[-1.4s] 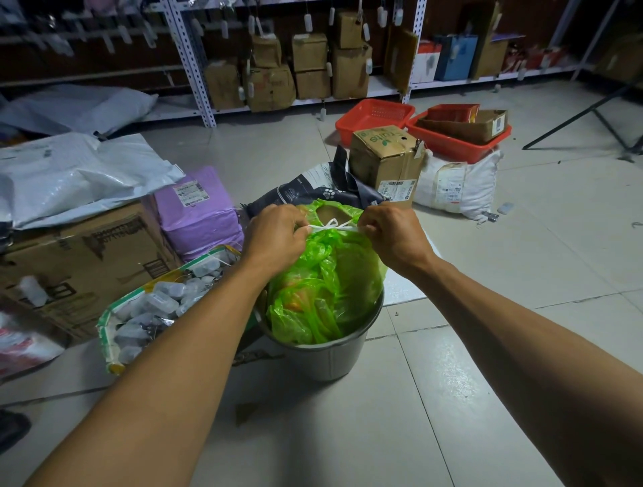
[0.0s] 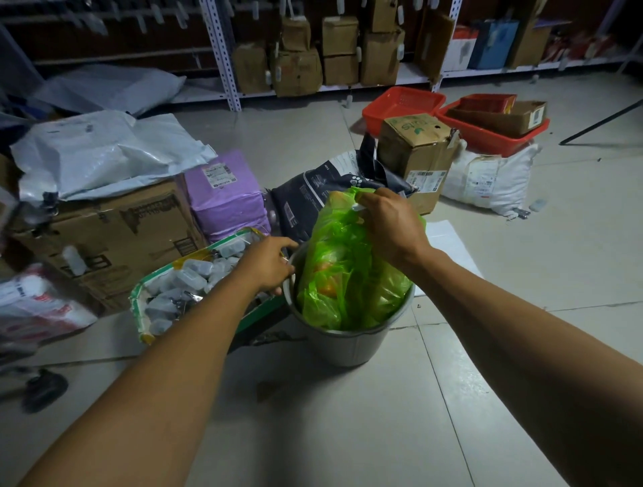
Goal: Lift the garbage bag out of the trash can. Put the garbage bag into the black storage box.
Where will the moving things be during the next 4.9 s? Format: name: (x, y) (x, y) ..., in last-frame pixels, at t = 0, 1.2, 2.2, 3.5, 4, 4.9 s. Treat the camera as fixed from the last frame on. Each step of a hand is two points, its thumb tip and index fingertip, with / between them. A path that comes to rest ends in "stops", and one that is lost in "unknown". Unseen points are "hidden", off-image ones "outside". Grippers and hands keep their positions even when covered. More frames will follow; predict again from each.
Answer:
filled green garbage bag: (350, 266) (360, 215) hidden hidden hidden hidden
left hand: (290, 267)/(298, 247) (280, 271)/(285, 260) unknown
right hand: (365, 216)/(361, 210) (406, 77)/(395, 79) unknown

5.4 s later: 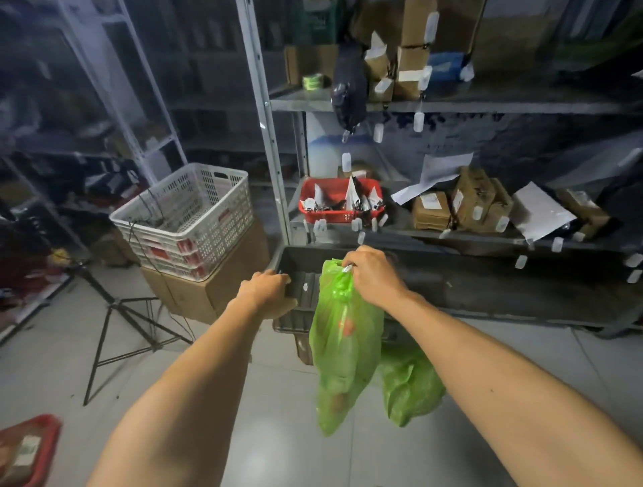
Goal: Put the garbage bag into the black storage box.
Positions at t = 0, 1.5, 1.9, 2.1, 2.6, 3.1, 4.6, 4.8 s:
filled green garbage bag: (345, 343) (316, 282) (316, 292) (320, 297) (321, 305) (321, 304) (335, 285) (350, 282)
left hand: (295, 301)/(289, 283) (279, 230)/(273, 223) (282, 236)/(276, 232) (284, 241)/(277, 238) (290, 245)/(285, 242) (291, 245)/(287, 243) (299, 239)/(298, 235) (305, 240)/(304, 233)
right hand: (358, 266)/(344, 264) (314, 221)/(303, 219) (310, 232)/(300, 232) (310, 237)/(302, 237) (312, 251)/(307, 252) (310, 248)/(304, 248) (331, 253)/(340, 243) (338, 254)/(348, 242)

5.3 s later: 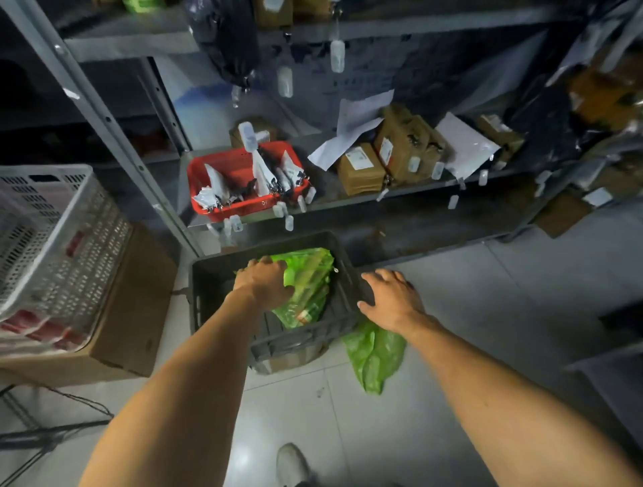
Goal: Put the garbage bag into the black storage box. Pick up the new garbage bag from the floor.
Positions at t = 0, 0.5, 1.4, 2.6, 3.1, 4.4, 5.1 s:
empty green garbage bag: (375, 353) (375, 353) (375, 353) (375, 353) (387, 336) (481, 253) (513, 273)
left hand: (293, 288)/(282, 267) (418, 306)/(403, 285) (426, 300)/(414, 286) (370, 345)/(368, 334) (376, 339)/(380, 338) (476, 225)/(469, 230) (453, 270)/(440, 250)
right hand: (358, 302)/(365, 272) (469, 323)/(474, 292) (458, 308)/(460, 291) (398, 349)/(401, 342) (403, 353)/(404, 346) (485, 250)/(481, 249) (508, 239)/(517, 253)

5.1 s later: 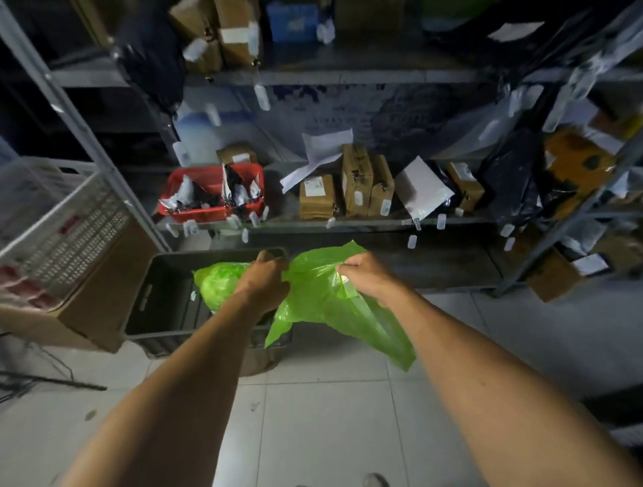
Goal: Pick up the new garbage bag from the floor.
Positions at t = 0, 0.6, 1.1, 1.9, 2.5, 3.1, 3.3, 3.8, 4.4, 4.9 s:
empty green garbage bag: (337, 299) (298, 353) (244, 419) outside hidden hidden hidden hidden hidden hidden
left hand: (285, 285)/(286, 267) (288, 316)/(270, 331) (159, 470)/(158, 479) unknown
right hand: (336, 267)/(341, 280) (269, 302)/(270, 303) (214, 408)/(205, 396) outside unknown

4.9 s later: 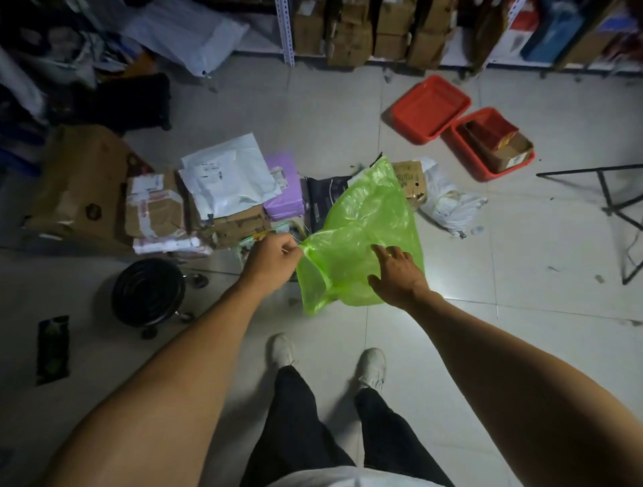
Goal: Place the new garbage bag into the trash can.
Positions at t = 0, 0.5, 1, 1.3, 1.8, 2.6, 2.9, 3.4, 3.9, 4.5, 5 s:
empty green garbage bag: (360, 241) (348, 225) (343, 237) (341, 241) (332, 241) (339, 263) (339, 266) (333, 256) (337, 259) (332, 265) (333, 272)
left hand: (298, 251)/(295, 259) (311, 223)/(311, 230) (307, 217)/(307, 225) (310, 214)/(312, 220) (306, 225)/(309, 228) (313, 245)/(315, 250) (312, 249)/(316, 253) (314, 241)/(317, 245) (323, 246)/(325, 249) (319, 256)/(325, 261) (328, 269)/(336, 275)
right hand: (371, 277)/(375, 244) (340, 257)/(350, 216) (344, 272)/(348, 267) (339, 264)/(342, 269) (323, 264)/(321, 256) (337, 291)/(358, 271) (347, 295)/(366, 276) (338, 275)/(334, 271) (337, 277)/(340, 279) (328, 278)/(329, 269) (337, 259)/(339, 261)

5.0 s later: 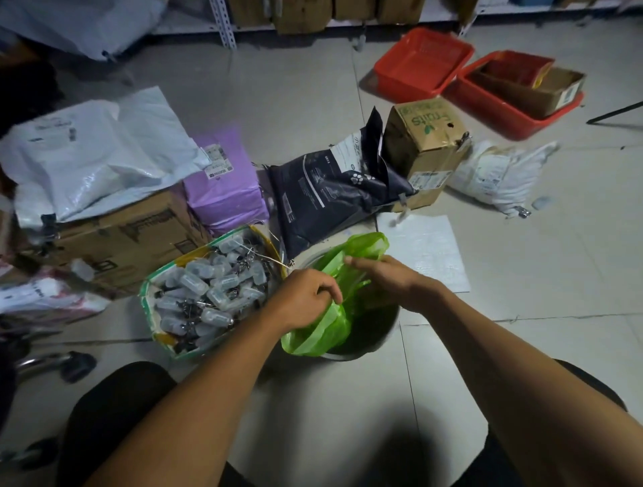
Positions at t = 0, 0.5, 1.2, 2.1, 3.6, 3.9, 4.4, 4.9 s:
empty green garbage bag: (337, 296) (340, 296) (343, 291) (349, 313) (348, 306) (347, 290) stops
left hand: (324, 293)/(344, 303) (323, 301)/(301, 291) (281, 276)/(288, 286) (314, 305)/(317, 295) (288, 282)/(291, 286) (311, 283)/(289, 286) (281, 286)/(286, 290) (279, 296)/(282, 309)
right hand: (341, 264)/(343, 272) (360, 261)/(357, 262) (394, 268)/(400, 276) (382, 280)/(390, 276) (388, 276)/(390, 274) (400, 280)/(401, 281) stops

